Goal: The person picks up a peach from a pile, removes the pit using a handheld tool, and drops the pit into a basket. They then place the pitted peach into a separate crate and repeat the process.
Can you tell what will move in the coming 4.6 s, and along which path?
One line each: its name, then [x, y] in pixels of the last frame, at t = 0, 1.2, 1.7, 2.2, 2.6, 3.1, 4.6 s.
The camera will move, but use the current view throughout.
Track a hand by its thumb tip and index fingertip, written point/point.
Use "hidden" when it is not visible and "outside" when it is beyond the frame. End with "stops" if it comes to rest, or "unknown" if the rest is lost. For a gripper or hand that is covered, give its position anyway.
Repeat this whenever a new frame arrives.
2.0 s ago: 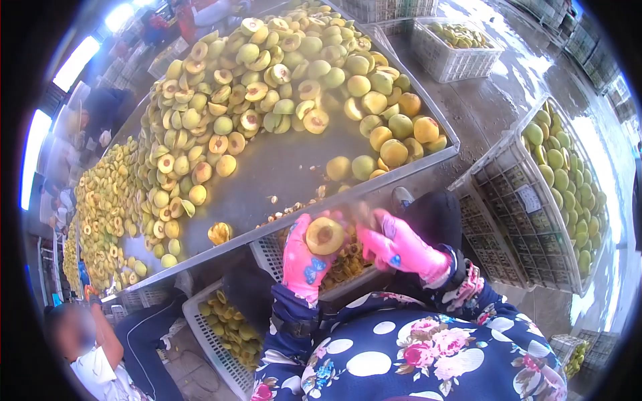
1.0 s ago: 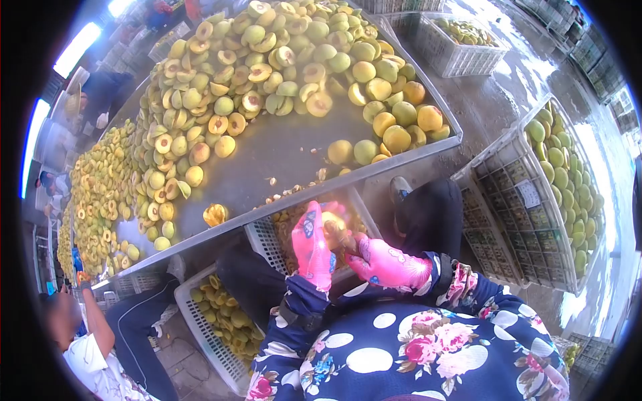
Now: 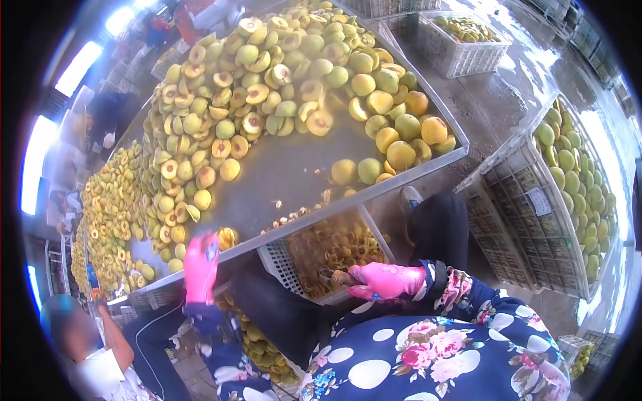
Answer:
metal pitting tool with wooden handle: [339, 277] [355, 241] [343, 258] [341, 264] [340, 265] [340, 270] [312, 278]
yellow peach half: [320, 122] [321, 224] [320, 254] [324, 261] [325, 261] [325, 263] [221, 301]
left hand: [217, 240]/[210, 231] [299, 208]/[324, 196] [297, 238]/[320, 222] [307, 245]/[324, 233] [313, 244]/[327, 238] [316, 243]/[317, 240] [218, 288]/[215, 281]
right hand: [352, 291]/[359, 285] [362, 266]/[361, 254] [346, 283]/[353, 271] [348, 286]/[349, 267] [351, 283]/[352, 269] [343, 283]/[343, 271] [321, 298]/[328, 301]

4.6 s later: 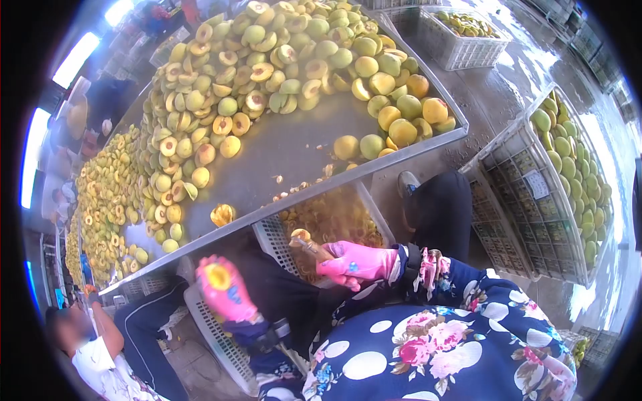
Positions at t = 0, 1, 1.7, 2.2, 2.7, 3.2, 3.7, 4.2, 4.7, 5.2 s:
metal pitting tool with wooden handle: [314, 249] [389, 221] [348, 232] [347, 240] [329, 252] [357, 258] [394, 233] [364, 220] [355, 223] [350, 232]
yellow peach half: [346, 147] [334, 154] [327, 222] [334, 225] [286, 234] hidden hidden hidden hidden hidden
greenish peach half: [371, 146] [371, 146] [371, 146] [371, 146] [371, 146] [371, 146] [359, 138] [328, 205] [327, 220] [328, 230]
left hand: [214, 263]/[211, 257] [326, 144]/[337, 140] [307, 202]/[329, 197] [314, 209]/[331, 205] [262, 227]/[275, 215] [293, 181]/[294, 164] [361, 138]/[367, 128] [304, 182]/[341, 185] [302, 207]/[331, 197] [301, 213]/[332, 201]
right hand: [324, 270]/[330, 274] [392, 240]/[390, 240] [354, 251]/[358, 240] [349, 258]/[349, 246] [341, 273]/[343, 280] [370, 274]/[373, 266] [401, 250]/[402, 253] [372, 242]/[371, 235] [359, 246]/[359, 234] [358, 249]/[366, 236]

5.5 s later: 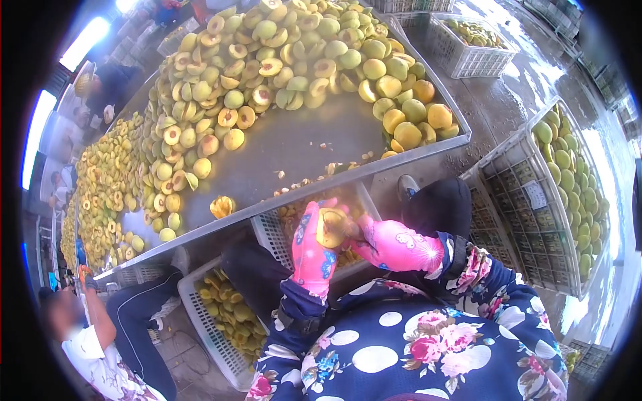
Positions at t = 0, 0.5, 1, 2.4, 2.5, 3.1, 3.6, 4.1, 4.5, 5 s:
metal pitting tool with wooden handle: [348, 230] [346, 240] [345, 240] [371, 251] [392, 247] [405, 231] [423, 220] stops
left hand: [306, 208]/[333, 203] [328, 208]/[332, 206] [328, 212]/[328, 211] [331, 144]/[328, 128] [377, 127]/[372, 113] [402, 116]/[389, 108] [404, 72]/[408, 53] [384, 78]/[377, 67] [327, 121]/[319, 110] [397, 81]/[401, 67]
right hand: [355, 249]/[363, 236] [353, 257]/[358, 248] [350, 257]/[358, 257] [381, 269]/[385, 263] [398, 264]/[401, 260] [407, 245]/[409, 251] [425, 234]/[420, 240] [425, 230]/[421, 239] stops

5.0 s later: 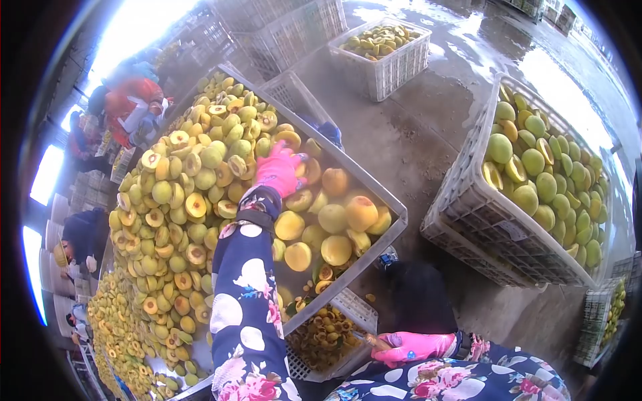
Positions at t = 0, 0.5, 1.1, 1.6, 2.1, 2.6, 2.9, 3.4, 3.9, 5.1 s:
metal pitting tool with wooden handle: [373, 341] [372, 344] [371, 343] [365, 349] [294, 354] [300, 389] [302, 385] hidden hidden hidden
yellow peach half: hidden hidden hidden [235, 293] [281, 375] [283, 386] [286, 387] hidden hidden hidden
left hand: [303, 184]/[301, 161] [263, 246]/[265, 226] [307, 198]/[293, 181] [235, 294]/[233, 281] [256, 372]/[269, 357] [257, 382]/[268, 367] [261, 384]/[273, 369] [386, 340]/[391, 324] [488, 347]/[489, 338] [224, 351]/[214, 338]
right hand: [375, 357]/[381, 357] [376, 358]/[380, 359] [375, 359]/[378, 359] [365, 362]/[368, 361] [288, 370]/[285, 355] outside/[315, 389] [312, 400]/[317, 387] [322, 379]/[325, 374] [339, 365]/[345, 360] [331, 379]/[342, 378]

